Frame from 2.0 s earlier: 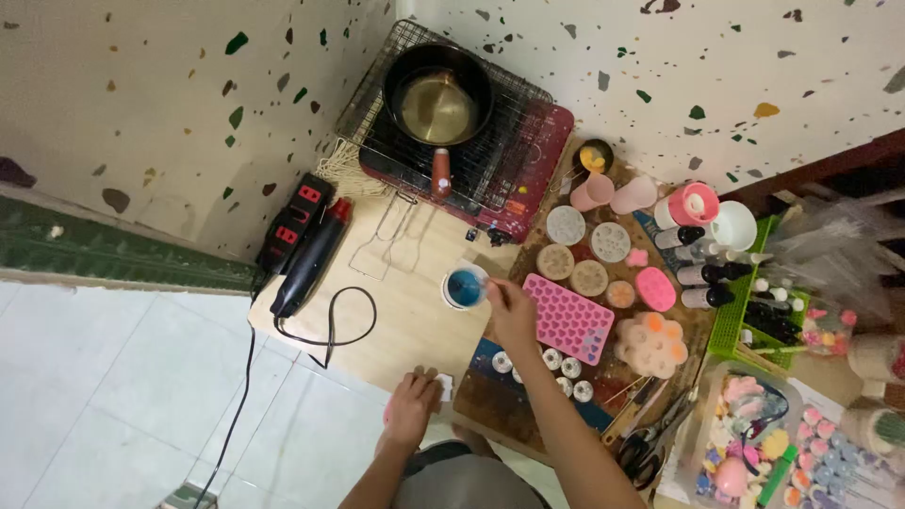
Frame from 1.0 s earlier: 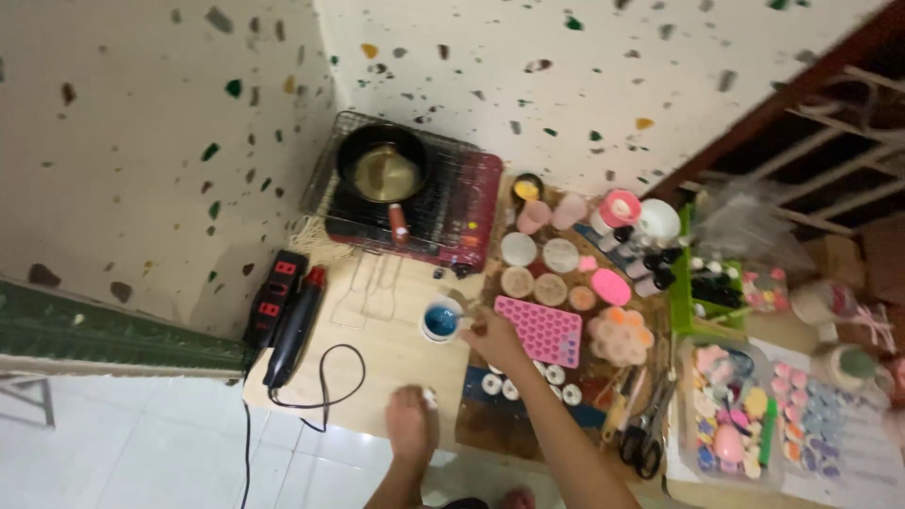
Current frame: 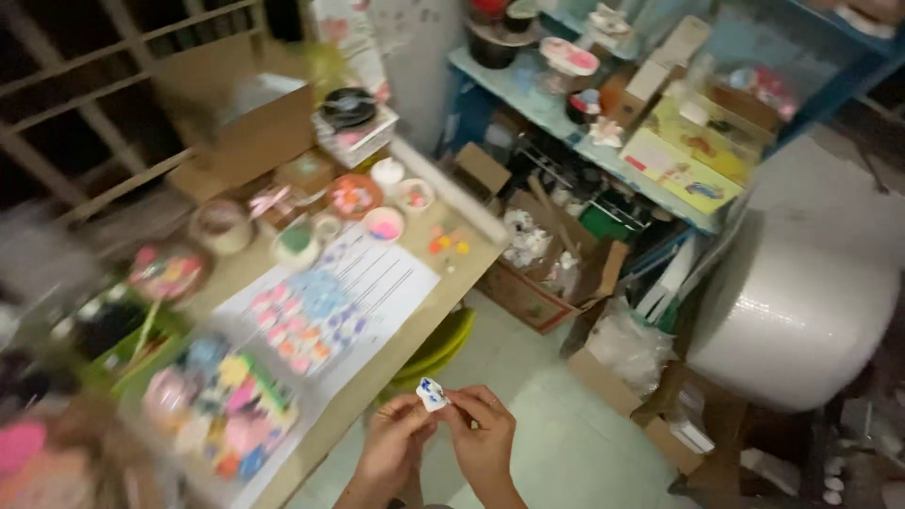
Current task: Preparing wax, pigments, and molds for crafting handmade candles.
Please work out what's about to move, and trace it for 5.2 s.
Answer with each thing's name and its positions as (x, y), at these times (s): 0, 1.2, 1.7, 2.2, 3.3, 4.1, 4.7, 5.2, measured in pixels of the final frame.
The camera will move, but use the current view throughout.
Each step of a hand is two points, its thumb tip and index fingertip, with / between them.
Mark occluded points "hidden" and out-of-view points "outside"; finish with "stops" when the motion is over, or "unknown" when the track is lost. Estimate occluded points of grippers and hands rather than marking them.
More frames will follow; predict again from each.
clean white tissue: hidden (360, 159) (416, 160) (421, 254) hidden outside outside outside
right hand: (445, 404)/(446, 392) (367, 160)/(360, 160) (412, 170)/(416, 167) (426, 217)/(407, 224) outside outside outside outside

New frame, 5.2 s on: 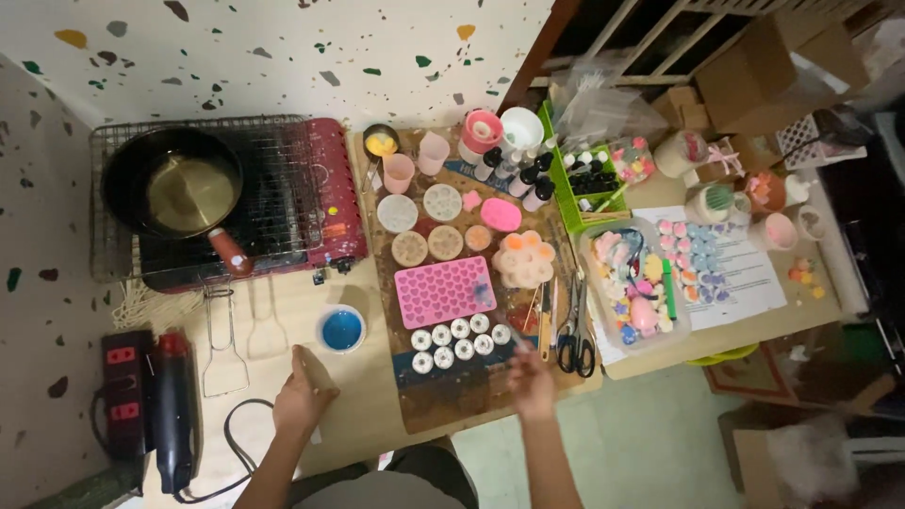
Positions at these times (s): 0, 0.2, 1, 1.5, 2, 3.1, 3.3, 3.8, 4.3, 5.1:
long metal spoon: (509, 325) (523, 316) (499, 322) (513, 303) (416, 298) (325, 325) (336, 328) (363, 316) (333, 321) (343, 346)
right hand: (531, 349)/(522, 343) (552, 343)/(545, 338) (510, 335)/(520, 334) (531, 333)/(536, 333) (462, 313)/(465, 310) (329, 328)/(332, 322) (345, 329)/(347, 324) (398, 313)/(395, 306) (339, 327)/(339, 320) (371, 361)/(362, 347)

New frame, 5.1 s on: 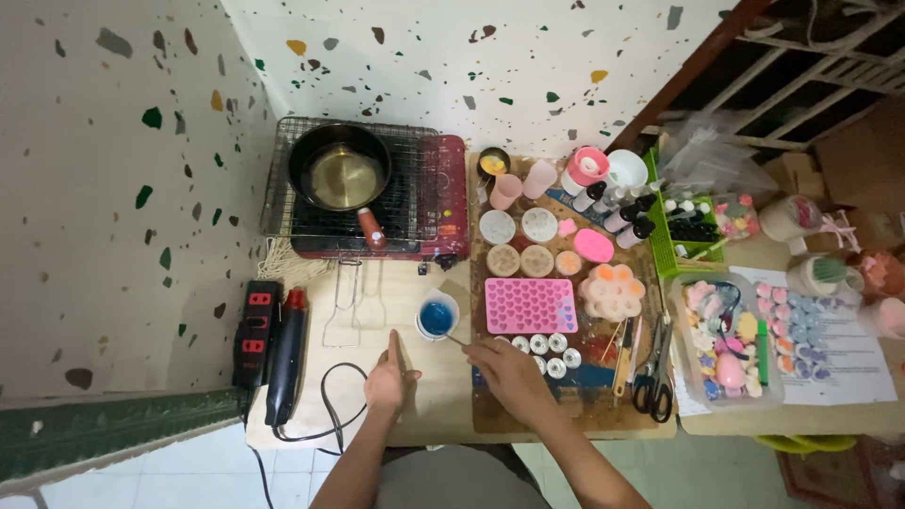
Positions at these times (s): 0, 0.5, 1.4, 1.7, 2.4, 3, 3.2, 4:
long metal spoon: (452, 338) (467, 333) (445, 321) (442, 320) (464, 338) (533, 290) (506, 293) hidden
right hand: (475, 358)/(468, 343) (493, 355)/(488, 343) (451, 336)/(449, 328) (447, 331)/(446, 324) (485, 376)/(474, 356) (608, 304)/(585, 299) (574, 317)/(554, 311) (546, 357)/(540, 346)

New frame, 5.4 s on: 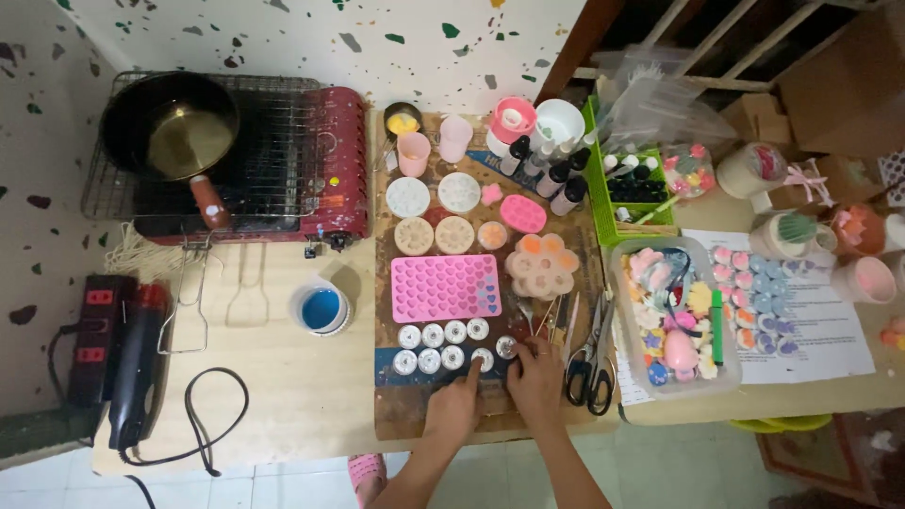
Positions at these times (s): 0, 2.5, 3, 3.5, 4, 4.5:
translucent plastic pouring cup: (321, 307) (345, 302) (363, 314) (464, 361) (463, 365) (460, 367)
clean white tissue: hidden hidden hidden (344, 404) (378, 409) (386, 408)
right hand: (514, 362)/(513, 347) (350, 320)/(363, 304) (384, 321)/(391, 312) (489, 358)/(488, 344) (488, 362)/(488, 352) (485, 363)/(483, 350)

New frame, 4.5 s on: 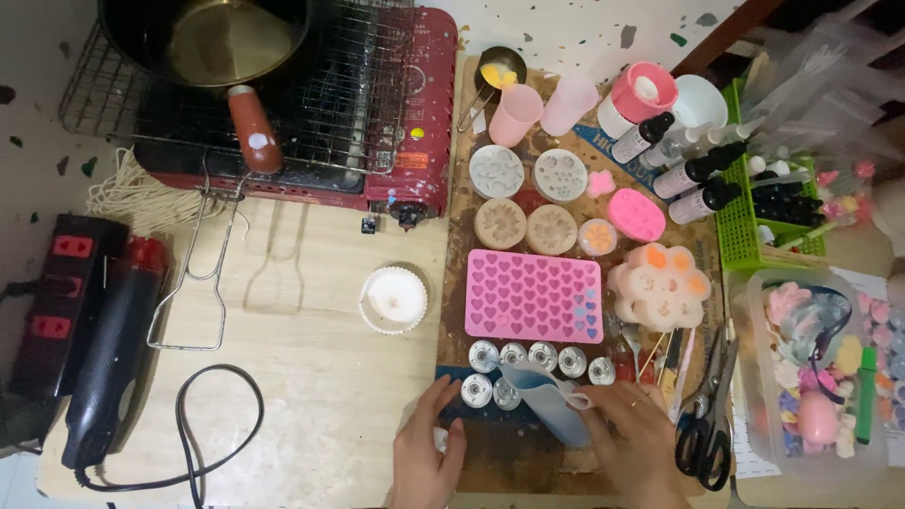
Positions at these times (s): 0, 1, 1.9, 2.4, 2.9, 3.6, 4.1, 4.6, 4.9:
translucent plastic pouring cup: (544, 403) (551, 402) (574, 408) (575, 409) (576, 410) (596, 406) (581, 404) stops
clean white tissue: (440, 440) (414, 449) stops
left hand: (455, 423)/(441, 378) (426, 432)/(415, 400) stops
right hand: (582, 405)/(584, 388) (588, 408)/(589, 391) (607, 411)/(611, 400) (613, 415)/(613, 400) (607, 412)/(613, 402) (634, 408)/(638, 394) (613, 405)/(616, 391) stops

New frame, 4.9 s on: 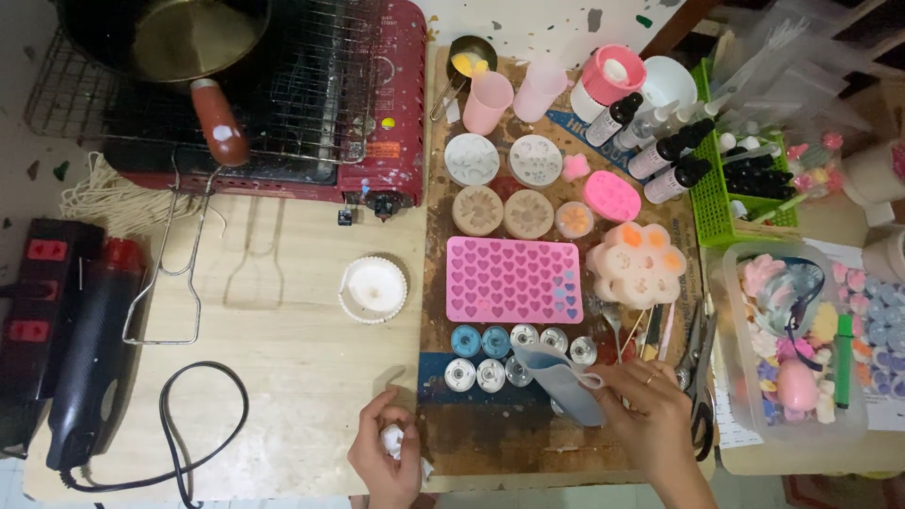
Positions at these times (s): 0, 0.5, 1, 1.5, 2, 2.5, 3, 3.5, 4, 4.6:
translucent plastic pouring cup: (559, 383) (578, 382) (585, 385) (587, 387) (587, 388) (591, 387) (596, 380) (612, 392) stops
clean white tissue: (392, 440) (391, 440) (390, 440) (392, 440) (392, 440) (392, 439) (444, 484) hidden hidden hidden
small tealight cup: (557, 406) (557, 406) (557, 406) (557, 406) (557, 406) (557, 406) (557, 406) (557, 406) (572, 395) (573, 397)
left hand: (405, 425)/(391, 390) (404, 426)/(391, 391) (403, 425)/(389, 390) (404, 425)/(390, 390) (404, 425)/(391, 391) (405, 425)/(390, 391) (455, 459)/(454, 440) (566, 490)/(549, 416) (589, 479)/(579, 404) (585, 474)/(577, 404)
right hand: (596, 384)/(595, 368) (613, 383)/(618, 367) (620, 385)/(622, 369) (623, 387)/(624, 368) (623, 387)/(626, 369) (626, 388)/(629, 369) (633, 383)/(640, 368) (642, 389)/(647, 377) stops

